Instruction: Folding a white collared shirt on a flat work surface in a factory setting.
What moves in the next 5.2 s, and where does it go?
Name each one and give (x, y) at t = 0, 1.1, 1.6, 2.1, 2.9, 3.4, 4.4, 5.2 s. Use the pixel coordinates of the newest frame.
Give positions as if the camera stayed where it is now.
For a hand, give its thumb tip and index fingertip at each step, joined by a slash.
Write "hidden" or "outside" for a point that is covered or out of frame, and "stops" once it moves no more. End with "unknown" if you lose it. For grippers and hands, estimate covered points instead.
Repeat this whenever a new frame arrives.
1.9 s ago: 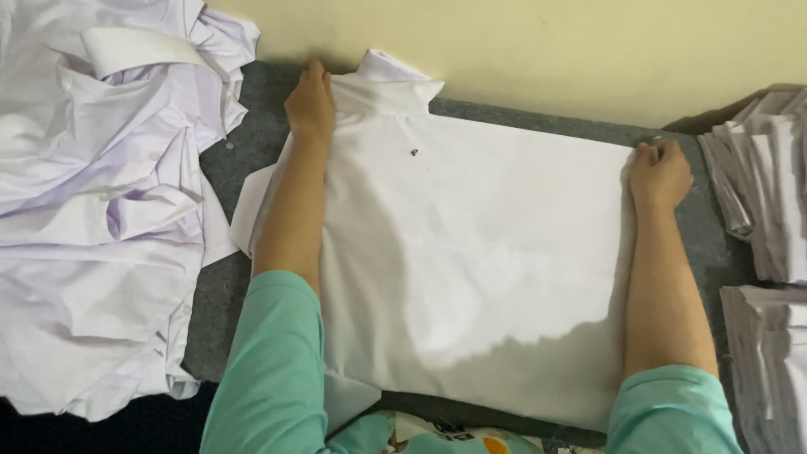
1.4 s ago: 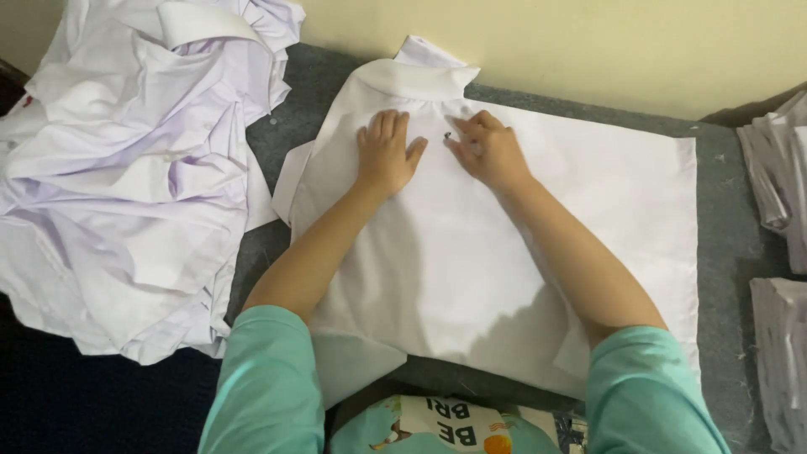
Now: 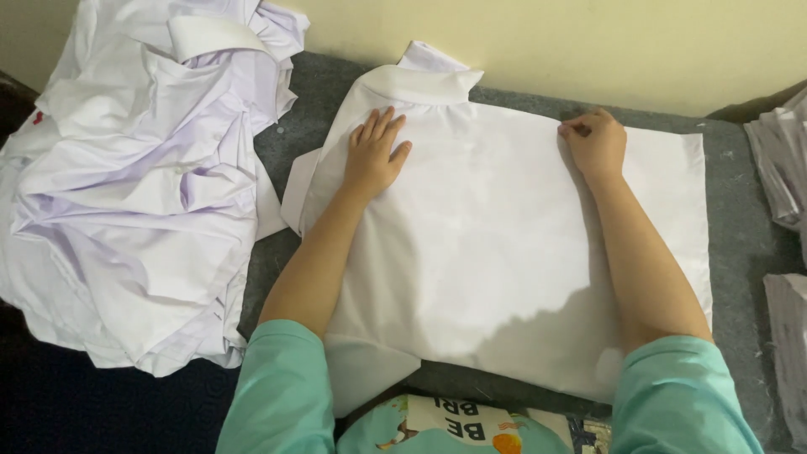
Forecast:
white collared shirt: (492, 233) (492, 233) (492, 233) (492, 233) (491, 250) (489, 243) (491, 269) (497, 254)
left hand: (409, 145)/(403, 120) (408, 145)/(405, 120) (364, 153)/(350, 131) (368, 239)/(355, 201) (313, 334)/(283, 310) (306, 355)/(299, 375) (344, 400)/(347, 371) (407, 257)/(394, 221)
right hand: (564, 127)/(569, 123) (647, 90)/(639, 76) (475, 172)/(470, 145) (532, 225)/(543, 195) (444, 335)/(438, 297) (690, 390)/(715, 390) (425, 446)/(407, 409) (617, 362)/(626, 330)

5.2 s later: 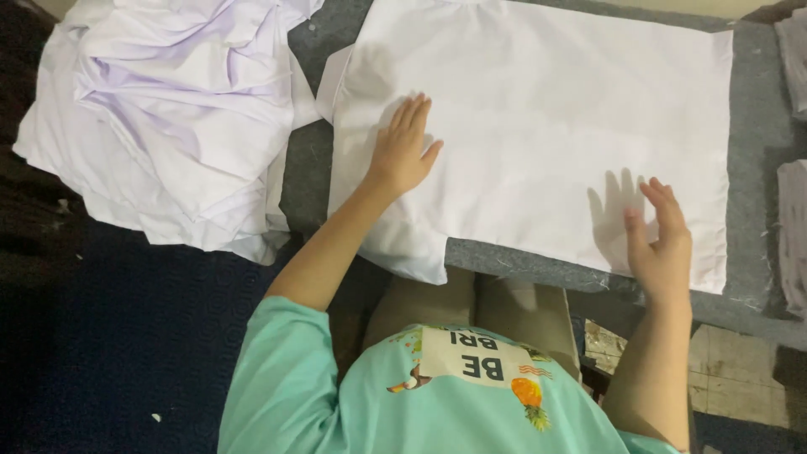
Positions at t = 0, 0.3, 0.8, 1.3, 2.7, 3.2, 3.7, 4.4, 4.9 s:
left hand: (436, 137)/(424, 102) (410, 98)/(409, 94) (391, 99)/(390, 99) (308, 154)/(293, 144) (336, 117)/(323, 106) (334, 119)/(326, 109) (333, 117)/(323, 108) (500, 53)/(496, 23) (441, 16)/outside
right hand: (633, 210)/(643, 186) (618, 206)/(617, 187) (475, 140)/(469, 133) (407, 99)/(407, 98) (409, 17)/(400, 5) (474, 109)/(472, 103) (658, 86)/(658, 84) (525, 54)/(534, 29) (735, 43)/(770, 30)

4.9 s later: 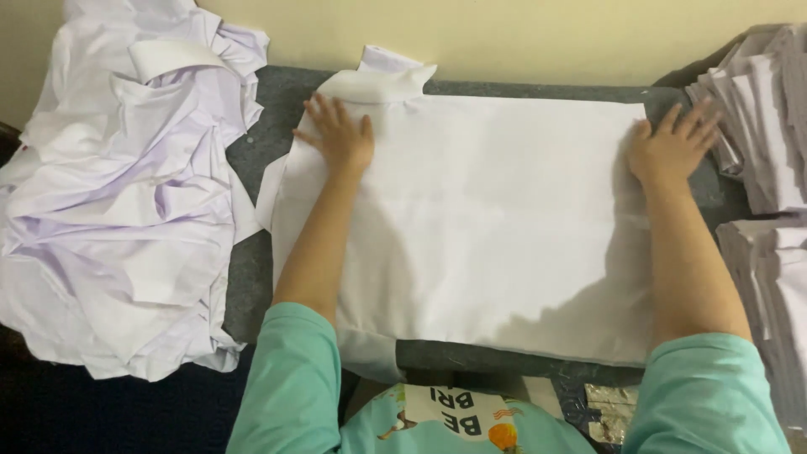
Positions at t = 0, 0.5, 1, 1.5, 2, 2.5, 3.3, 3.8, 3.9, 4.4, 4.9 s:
left hand: (369, 118)/(343, 96) (435, 127)/(422, 102) (429, 201)/(419, 168) (320, 263)/(310, 231) (407, 292)/(396, 253) (312, 287)/(295, 257) (346, 281)/(323, 255) (347, 280)/(325, 256) (347, 281)/(325, 256) (285, 274)/(261, 254) (277, 279)/(264, 304)
right hand: (642, 118)/(672, 102) (551, 125)/(564, 103) (516, 195)/(535, 160) (615, 275)/(640, 244) (461, 312)/(466, 270) (645, 321)/(674, 297) (529, 307)/(528, 304) (502, 336)/(502, 334) (512, 331)/(512, 329) (706, 321)/(710, 340) (643, 325)/(667, 336)

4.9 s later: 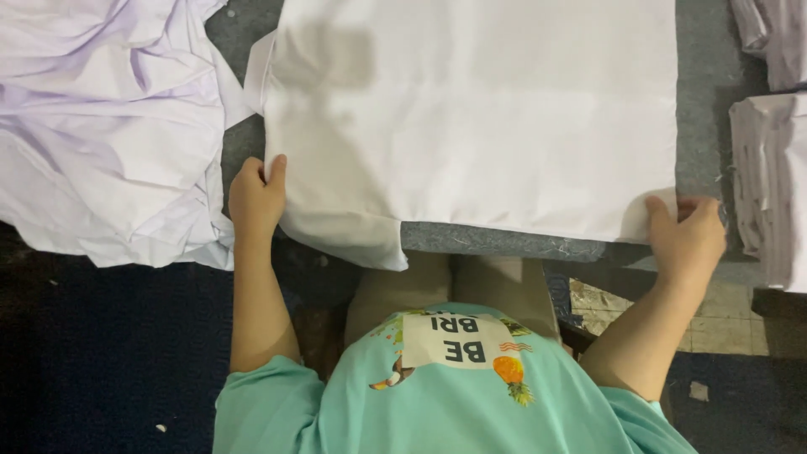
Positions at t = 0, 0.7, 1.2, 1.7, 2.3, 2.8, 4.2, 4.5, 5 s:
white collared shirt: (464, 116) (469, 122) (467, 126) (461, 123) (472, 74) (474, 77) (471, 104) stops
left hand: (281, 158)/(268, 185) (287, 202)/(269, 196) (292, 237)/(303, 235) (275, 221)/(263, 238) (279, 104)/(264, 102) (254, 111)/(263, 122) (271, 163)/(272, 164) stops
right hand: (656, 198)/(678, 208) (669, 230)/(699, 232) (665, 252)/(655, 247) (692, 219)/(702, 207) (687, 152)/(691, 152) (702, 151)/(708, 159) (678, 157)/(686, 162) stops

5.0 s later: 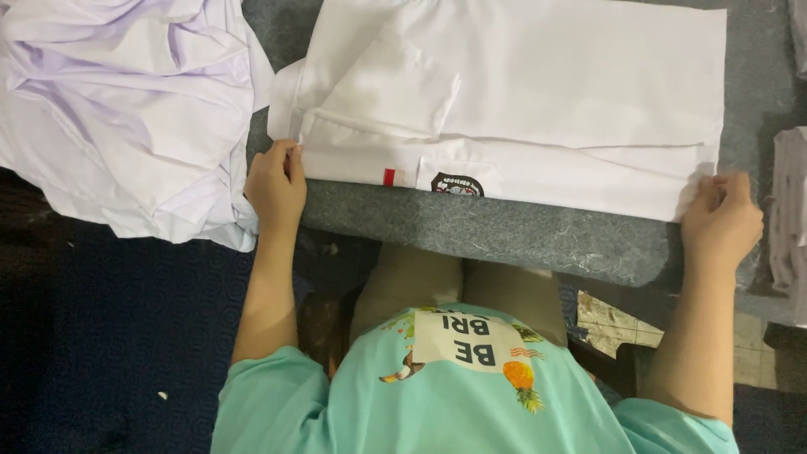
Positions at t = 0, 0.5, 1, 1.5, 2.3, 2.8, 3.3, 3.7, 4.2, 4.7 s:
left hand: (295, 151)/(298, 149) (369, 73)/(348, 53) (363, 22)/(356, 31) (320, 107)/(301, 97) (289, 155)/(289, 155) (296, 155)/(297, 160) (297, 155)/(293, 163) (295, 146)/(294, 160) (333, 148)/(320, 137) (388, 146)/(355, 100)
right hand: (713, 180)/(715, 187) (721, 160)/(730, 162) (712, 154)/(724, 163) (710, 186)/(721, 201) (708, 212)/(705, 226) (706, 217)/(704, 234) (707, 217)/(717, 225) (702, 217)/(715, 233) (667, 137)/(686, 136) (435, 60)/(448, 51)

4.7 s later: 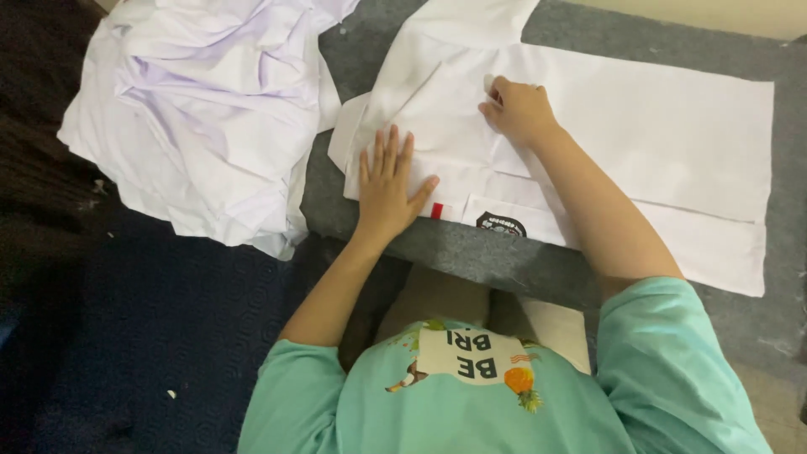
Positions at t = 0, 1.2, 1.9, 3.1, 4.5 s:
white collared shirt: (555, 149) (551, 148) (547, 145) (529, 135) (547, 139)
left hand: (436, 177)/(411, 133) (443, 190)/(426, 147) (489, 190)/(476, 151) (438, 172)/(420, 135) (462, 179)/(452, 145)
right hand: (484, 102)/(497, 95) (505, 76)/(509, 79) (508, 92)/(509, 91) (368, 25)/(366, 29) (598, 223)/(611, 193)

